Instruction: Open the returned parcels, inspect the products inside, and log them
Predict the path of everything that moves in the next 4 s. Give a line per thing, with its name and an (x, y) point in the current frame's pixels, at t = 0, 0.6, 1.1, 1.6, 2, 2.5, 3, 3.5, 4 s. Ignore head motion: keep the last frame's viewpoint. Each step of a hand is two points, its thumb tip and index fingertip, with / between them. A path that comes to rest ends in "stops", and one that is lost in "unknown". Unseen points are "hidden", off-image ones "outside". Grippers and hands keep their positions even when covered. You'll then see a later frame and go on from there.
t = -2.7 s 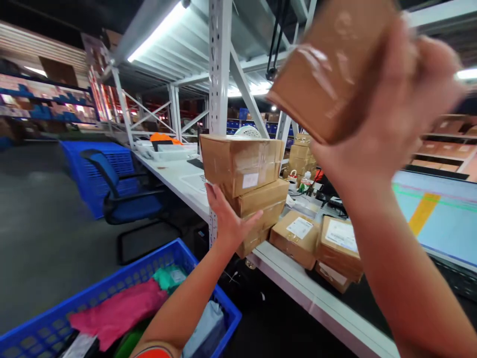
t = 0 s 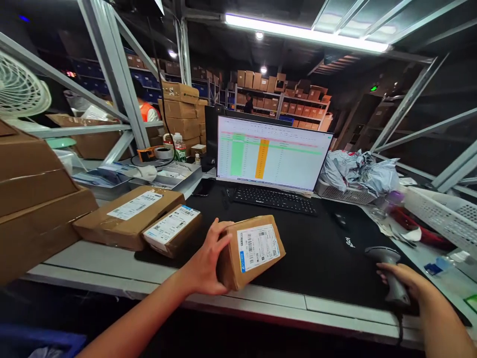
small labeled cardboard parcel: (252, 252) (267, 242) (261, 239) (245, 239) (247, 240) (237, 238) (230, 249) (224, 246) (224, 238)
gray barcode scanner: (389, 271) (343, 274) (431, 262) hidden hidden hidden (376, 241) stops
left hand: (233, 280)/(233, 236) (242, 259)/(259, 214) (234, 251)/(245, 210) (230, 221)/(230, 214) (246, 231)/(243, 217) (246, 257)/(251, 236) (223, 276)/(236, 250) (211, 267)/(219, 250) (217, 240)/(217, 227)
right hand: (376, 262)/(380, 268) (324, 293)/(308, 278) (385, 261)/(389, 258) unknown

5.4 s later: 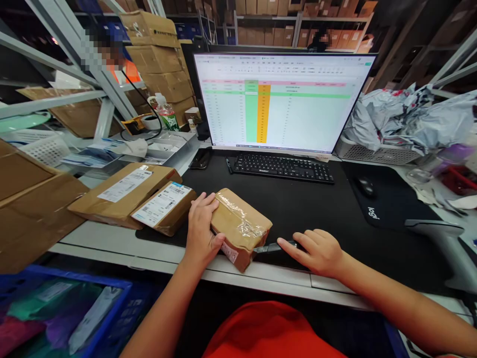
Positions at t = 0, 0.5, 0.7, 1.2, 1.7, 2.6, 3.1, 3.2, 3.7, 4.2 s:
small labeled cardboard parcel: (240, 229) (234, 234) (235, 240) (227, 247) (232, 242) (231, 236) (237, 244) (231, 251) (233, 249) (219, 253)
black utility knife: (274, 247) (319, 214) (251, 205) (194, 230) (315, 241) (258, 200) (262, 202) (259, 208) (270, 210) (253, 244)
left hand: (224, 237)/(221, 205) (218, 240)/(216, 214) (226, 248)/(217, 234) (218, 253)/(214, 246) (220, 239)/(224, 235) (263, 256)/(255, 234) (245, 332)/(242, 277) (250, 322)/(236, 282) (238, 331)/(234, 272) (190, 251)/(195, 207)
right hand: (295, 245)/(280, 242) (322, 222)/(311, 204) (285, 215)/(273, 201) (241, 223)/(229, 224) (335, 232)/(315, 233) (253, 231)/(251, 201) (256, 230)/(252, 205) (256, 234)/(253, 205) (258, 226)/(258, 201) (252, 254)/(245, 228)

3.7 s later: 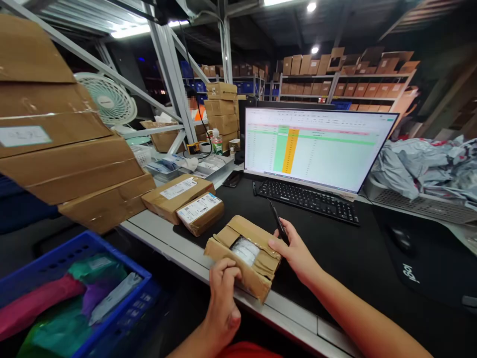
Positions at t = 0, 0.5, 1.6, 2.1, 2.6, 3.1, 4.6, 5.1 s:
small labeled cardboard parcel: (244, 256) (232, 258) (239, 231) (240, 229) (240, 229) (243, 227) (241, 240) (231, 248)
black utility knife: (279, 225) (262, 241) (271, 247) (275, 233) (273, 241) (319, 205) (368, 228) (368, 228)
left hand: (235, 324)/(240, 278) (211, 248)/(223, 214) (238, 224)/(239, 225) (236, 225)/(239, 225) (236, 224)/(236, 229) (240, 243)/(232, 230) (214, 243)/(227, 244) (213, 239)/(217, 225)
right hand: (269, 241)/(273, 221) (259, 262)/(257, 241) (279, 246)/(272, 241) (286, 230)/(280, 224) (283, 238)/(276, 232) (319, 206)/(315, 206) (259, 264)/(253, 239) (232, 290)/(233, 248)

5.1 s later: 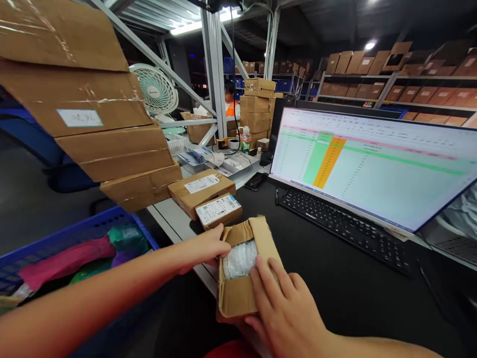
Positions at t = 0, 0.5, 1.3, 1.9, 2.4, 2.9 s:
small labeled cardboard parcel: (246, 268) (264, 284) (264, 276) (259, 272) (253, 273) (276, 275)
clear bubble wrap bag: (240, 260) (240, 260) (240, 260) (240, 260) (258, 256) (279, 254)
stack of white round jars: hidden hidden hidden (265, 260) (257, 257) (278, 255)
left hand: (228, 252)/(234, 234) (272, 233)/(268, 240) (262, 264)/(264, 244) (228, 325)/(233, 299) (242, 329)/(193, 279) (257, 293)/(248, 261)
right hand: (240, 328)/(249, 272) (251, 265)/(278, 223) (277, 251)/(273, 226) (282, 232)/(276, 221) (258, 254)/(265, 235) (266, 266)/(276, 232)

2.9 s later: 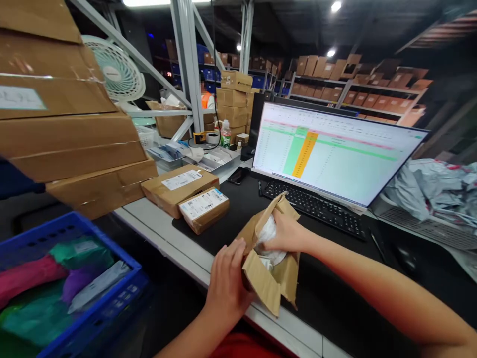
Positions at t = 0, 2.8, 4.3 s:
clear bubble wrap bag: (268, 237) (334, 231) (334, 231)
stack of white round jars: (268, 237) (334, 231) (334, 231)
small tube with white cap: (265, 264) (258, 240) (266, 226)
right hand: (259, 248)/(264, 218) (270, 239)/(259, 233) (271, 233)/(272, 211)

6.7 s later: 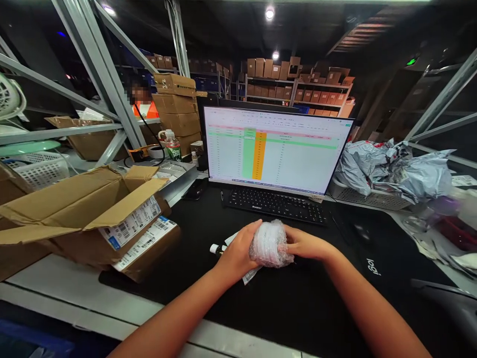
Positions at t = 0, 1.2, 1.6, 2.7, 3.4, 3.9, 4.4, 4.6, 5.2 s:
clear bubble wrap bag: (271, 245) (251, 233) (251, 237) (251, 242) (259, 240) (255, 245) (255, 243) (265, 230) (286, 259)
stack of white round jars: (268, 245) (247, 230) (246, 234) (246, 241) (254, 241) (251, 247) (258, 244) (284, 229) (340, 210)
left hand: (263, 256)/(261, 221) (232, 219)/(220, 210) (232, 213)/(224, 212) (227, 211)/(228, 220) (238, 218)/(245, 224) (239, 218)/(236, 223) (232, 215)/(227, 219) (235, 218)/(229, 220) (258, 242)/(262, 241)
right hand: (279, 246)/(268, 229) (266, 228)/(258, 231) (266, 234)/(260, 229) (264, 236)/(259, 234) (270, 234)/(265, 229) (263, 249)/(256, 233) (264, 256)/(259, 227) (291, 231)/(282, 211) (355, 201)/(332, 191)

